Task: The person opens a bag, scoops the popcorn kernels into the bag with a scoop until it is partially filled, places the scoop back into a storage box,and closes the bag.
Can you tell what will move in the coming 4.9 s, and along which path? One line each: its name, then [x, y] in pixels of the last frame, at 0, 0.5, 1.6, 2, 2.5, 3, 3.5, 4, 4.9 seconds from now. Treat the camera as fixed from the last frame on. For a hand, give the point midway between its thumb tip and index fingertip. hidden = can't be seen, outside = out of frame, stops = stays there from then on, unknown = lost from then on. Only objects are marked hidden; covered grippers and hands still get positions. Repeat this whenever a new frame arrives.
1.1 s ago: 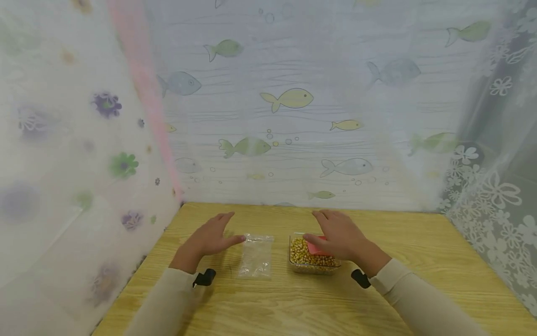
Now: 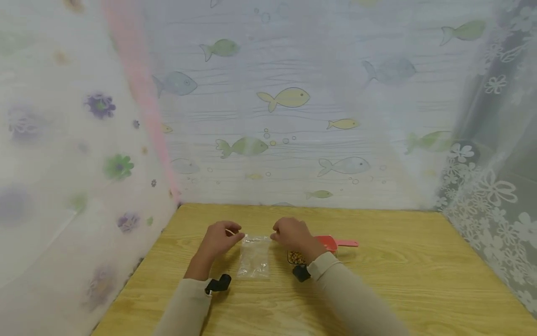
clear plastic zip bag: [254, 256] [254, 254] [255, 255] [254, 253] [255, 246] [261, 248] [266, 259] [271, 274] [279, 281]
left hand: [240, 231] [240, 233] [239, 235] [237, 230] [239, 225] [247, 221] [261, 230] [275, 245] [286, 252]
right hand: [273, 238] [271, 241] [267, 240] [266, 231] [268, 224] [278, 232] [288, 256] [288, 276] [293, 269]

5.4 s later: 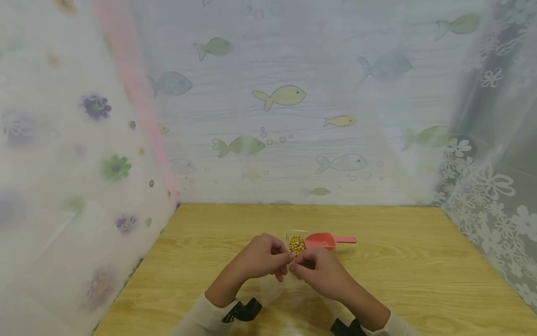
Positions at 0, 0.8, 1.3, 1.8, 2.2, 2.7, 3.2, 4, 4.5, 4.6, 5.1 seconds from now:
clear plastic zip bag: [286, 284] [290, 282] [289, 283] [289, 284] [289, 285] [288, 280] [288, 280] [284, 277] [287, 276] [289, 276] [290, 271]
left hand: [291, 261] [289, 265] [287, 267] [285, 269] [285, 272] [277, 267] [277, 267] [262, 260] [275, 255] [279, 253] [294, 261]
right hand: [288, 268] [288, 268] [290, 269] [291, 271] [290, 274] [295, 269] [296, 270] [300, 269] stops

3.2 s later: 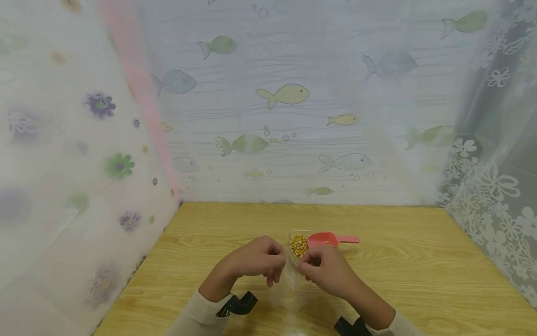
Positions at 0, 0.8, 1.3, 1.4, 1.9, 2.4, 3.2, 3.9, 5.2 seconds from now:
clear plastic zip bag: [290, 279] [286, 276] [290, 275] [291, 275] [293, 270] [289, 271] [281, 269] [275, 271] [265, 272]
left hand: [279, 266] [264, 259] [277, 254] [282, 252] [296, 260] [294, 268] [276, 270] [269, 266] [267, 256]
right hand: [298, 270] [303, 268] [303, 265] [303, 264] [302, 265] [302, 265] [298, 266] [292, 265] [353, 217]

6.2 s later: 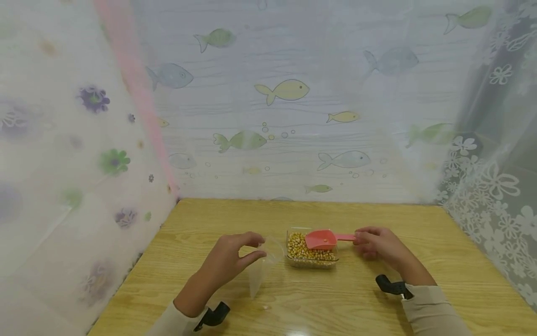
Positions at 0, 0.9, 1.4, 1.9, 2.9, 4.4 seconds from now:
right hand: [352, 232] [348, 228] [353, 222] [349, 225] [346, 229] [334, 238]

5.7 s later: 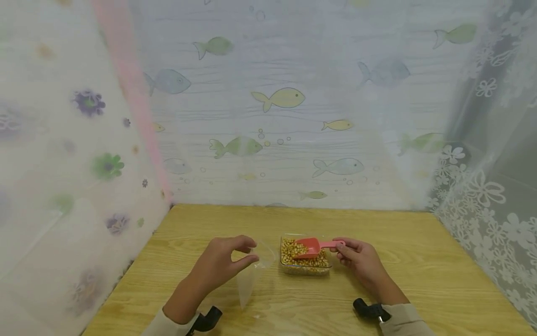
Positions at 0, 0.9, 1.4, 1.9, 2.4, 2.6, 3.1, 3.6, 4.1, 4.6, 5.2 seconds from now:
clear plastic zip bag: [254, 275] [255, 278] [255, 279] [255, 279] [256, 280] [254, 281] [253, 285] stops
red plastic scoop: [313, 247] [314, 243] [311, 243] [302, 242] [294, 249] [291, 251] [286, 256] [283, 257] stops
left hand: [256, 254] [261, 258] [261, 258] [261, 259] [262, 262] stops
right hand: [333, 240] [335, 238] [333, 236] [326, 235] [317, 239] [315, 240] [309, 243] [305, 243] stops

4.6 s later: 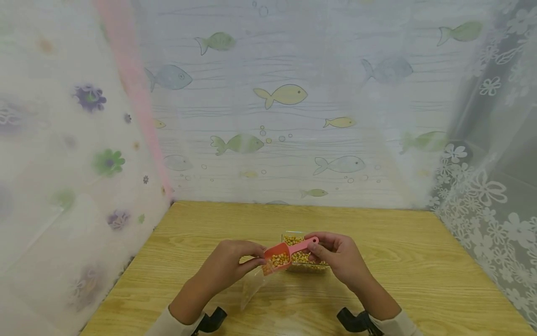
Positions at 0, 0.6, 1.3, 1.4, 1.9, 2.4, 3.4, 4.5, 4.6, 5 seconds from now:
red plastic scoop: [283, 256] [282, 255] [285, 255] [284, 255] [287, 252] [299, 239] [330, 232] [332, 242] [331, 243] [326, 243]
right hand: [305, 241] [304, 241] [304, 243] [303, 244] [308, 241] [323, 230] [350, 223] [347, 230] [346, 230] [343, 232]

